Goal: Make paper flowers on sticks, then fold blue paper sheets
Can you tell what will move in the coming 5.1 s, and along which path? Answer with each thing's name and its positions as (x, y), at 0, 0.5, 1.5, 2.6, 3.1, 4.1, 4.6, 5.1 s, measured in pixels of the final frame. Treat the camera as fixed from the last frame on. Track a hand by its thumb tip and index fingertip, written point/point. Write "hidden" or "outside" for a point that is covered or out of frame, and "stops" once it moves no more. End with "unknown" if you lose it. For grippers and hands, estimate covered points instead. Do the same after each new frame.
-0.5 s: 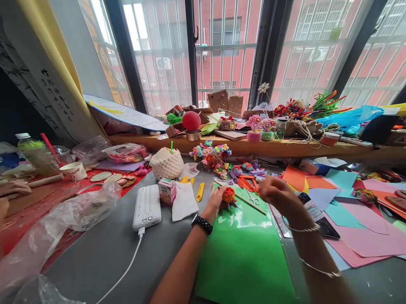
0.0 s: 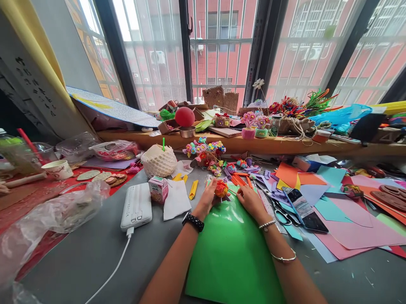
thin wooden stick: (235, 193) (228, 174) (214, 194) (214, 198) (214, 196) (212, 195) stops
left hand: (219, 179)/(222, 180) (232, 195)/(225, 184) (230, 202)/(229, 184) (232, 206)/(232, 186) (230, 206)/(232, 188) (232, 203)/(230, 187) (231, 202)/(229, 186) (231, 202)/(230, 183)
right hand: (239, 194)/(238, 195) (241, 184)/(239, 187) (231, 199)/(231, 198) (229, 205)/(231, 204) (229, 199)/(230, 201) (230, 196)/(232, 201) stops

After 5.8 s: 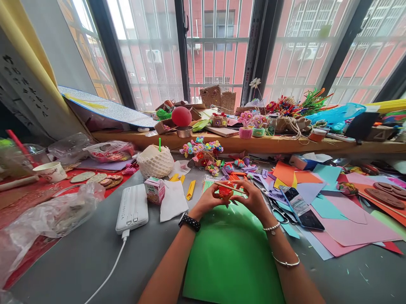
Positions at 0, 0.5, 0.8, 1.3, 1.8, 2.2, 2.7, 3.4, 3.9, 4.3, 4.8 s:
thin wooden stick: (230, 188) (226, 194) (228, 197) (226, 190) (226, 199) (227, 201) (229, 195) (234, 196) (231, 191) (235, 191) (246, 197)
left hand: (231, 203)/(228, 183) (231, 201)/(228, 178) (229, 200)/(227, 182) (232, 200)/(229, 179) (230, 201)/(228, 182) (229, 200)/(229, 183) (227, 201)/(227, 183) (226, 200)/(226, 185) (225, 196)/(223, 181) (221, 197)/(218, 185) (219, 198)/(218, 181)
right hand: (230, 196)/(232, 184) (230, 195)/(230, 184) (230, 193)/(232, 186) (230, 196)/(232, 184) (232, 195)/(228, 183) (230, 194)/(228, 184) (230, 198)/(229, 182) (229, 195)/(230, 187) (231, 191)/(232, 179) (236, 195)/(238, 186) (244, 194)/(239, 190)

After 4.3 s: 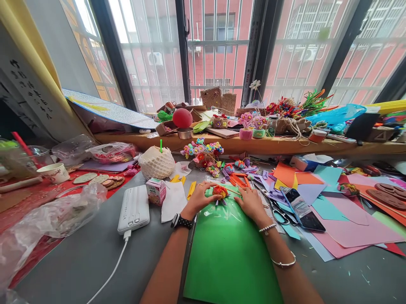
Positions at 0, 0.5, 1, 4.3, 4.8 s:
thin wooden stick: (236, 193) (246, 198) (263, 209) stops
right hand: (236, 196)/(238, 187) (245, 195)/(239, 191) (226, 200)/(222, 195) (226, 194)/(225, 197) (226, 194)/(225, 197)

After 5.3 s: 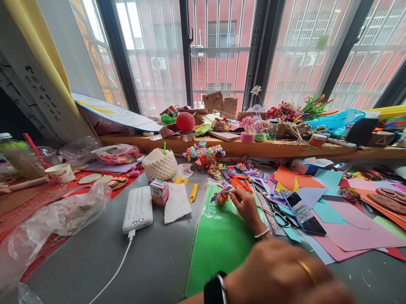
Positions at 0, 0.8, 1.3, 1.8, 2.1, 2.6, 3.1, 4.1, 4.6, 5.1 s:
red-orange paper flower: (222, 198) (226, 196) (227, 200) (227, 210) (226, 211) (226, 213) (226, 212) (225, 215) (226, 200) (225, 201)
left hand: outside/(312, 286) (225, 194)/(227, 194) (227, 196)/(228, 195) (229, 197)/(226, 197) (228, 199)/(225, 198) (228, 203)/(225, 199) (228, 201)/(224, 200) (226, 207)/(223, 205) (226, 198)/(227, 191) (229, 203)/(225, 187)
right hand: (230, 193)/(229, 195) (229, 194)/(228, 196) (232, 194)/(230, 194) (231, 196)/(231, 197) (230, 199)/(230, 198) (227, 202)/(229, 201) (227, 201)/(228, 202) (228, 206)/(228, 205) (231, 192)/(231, 192) (230, 195)/(229, 194)

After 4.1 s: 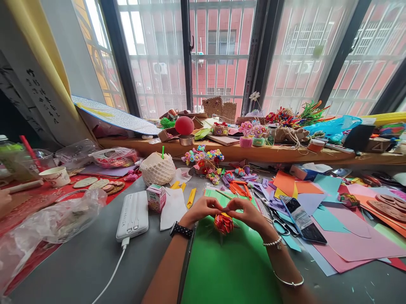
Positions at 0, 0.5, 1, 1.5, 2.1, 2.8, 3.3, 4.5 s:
red-orange paper flower: (223, 223) (225, 207) (223, 208) (223, 206) stops
left hand: (224, 214)/(222, 213) (225, 205)/(226, 198) (228, 210)/(224, 193) (227, 212)/(224, 197) (229, 214)/(227, 197) (226, 208)/(222, 192) (225, 203)/(221, 189) (226, 207)/(222, 193)
right hand: (227, 213)/(227, 212) (229, 199)/(230, 198) (228, 201)/(227, 200) (229, 200)/(227, 199) (230, 202)/(227, 201) (229, 201)/(228, 200) (231, 200)/(229, 197) (228, 200)/(229, 205)

